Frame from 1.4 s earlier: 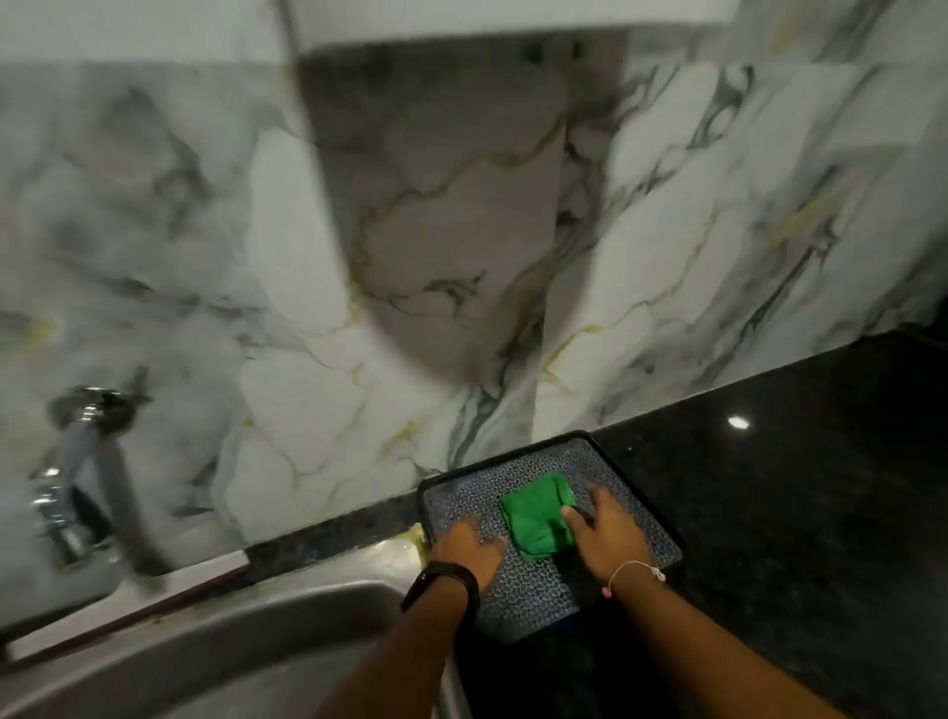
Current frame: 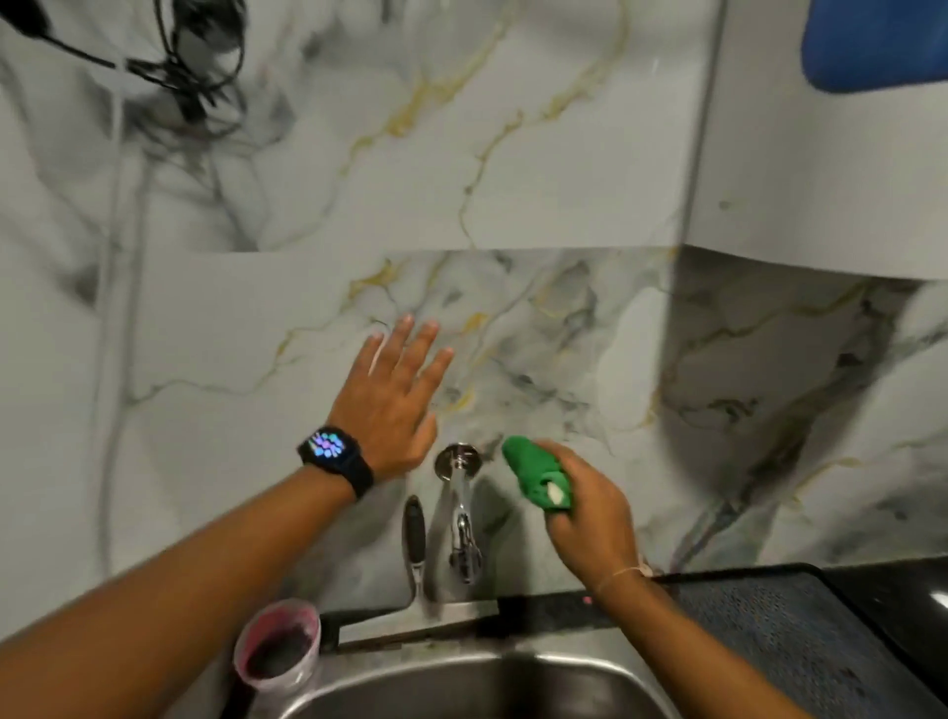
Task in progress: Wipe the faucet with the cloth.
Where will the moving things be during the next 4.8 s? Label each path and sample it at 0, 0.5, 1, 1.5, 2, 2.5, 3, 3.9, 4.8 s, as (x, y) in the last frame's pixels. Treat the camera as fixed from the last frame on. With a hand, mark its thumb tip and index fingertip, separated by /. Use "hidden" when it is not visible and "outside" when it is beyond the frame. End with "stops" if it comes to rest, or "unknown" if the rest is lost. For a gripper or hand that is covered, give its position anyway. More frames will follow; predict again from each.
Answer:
green cloth: (536, 473) (450, 472) (492, 484) (489, 483) (443, 474) (427, 453) (467, 492) (457, 507) (465, 535)
left hand: (423, 420)/(436, 348) (398, 377)/(416, 316) stops
right hand: (550, 513)/(532, 450) (462, 481)/(444, 459) (475, 504)/(480, 482) (478, 497)/(484, 474) (420, 499)/(417, 483) (443, 466)/(439, 457) (458, 458)/(450, 478) (442, 551)/(480, 496) (455, 557)/(482, 506)

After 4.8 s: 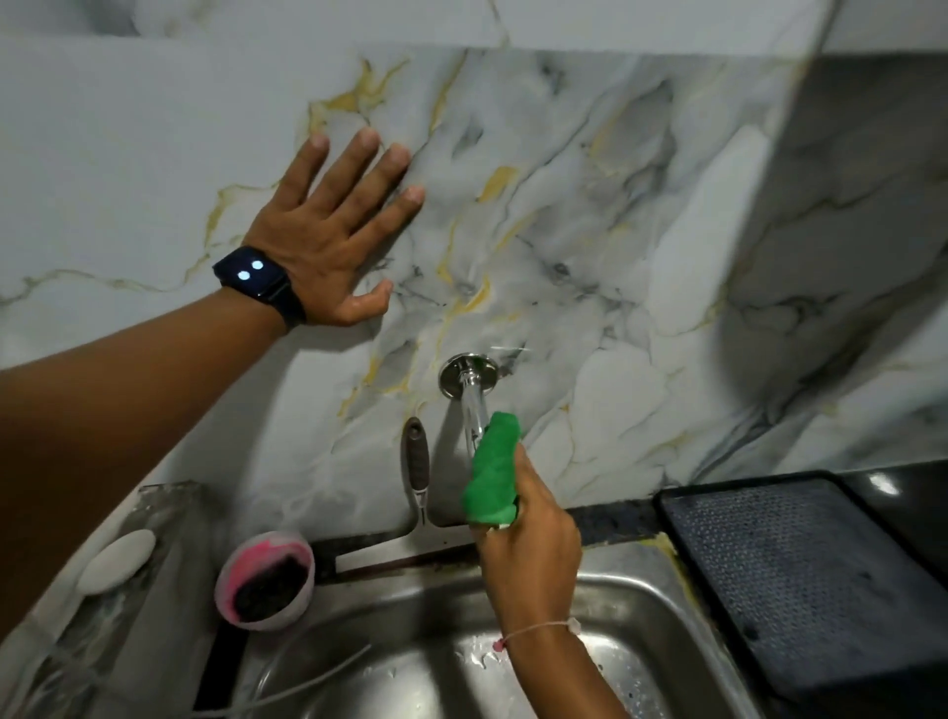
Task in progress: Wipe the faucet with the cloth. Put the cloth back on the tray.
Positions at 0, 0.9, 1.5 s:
green cloth: (493, 471) (812, 611) (803, 564)
left hand: (393, 268)/(414, 170) (784, 603)/(772, 610) (797, 568)/(765, 574)
right hand: (477, 494)/(508, 432) (841, 597)/(831, 600) (828, 553)/(823, 537)

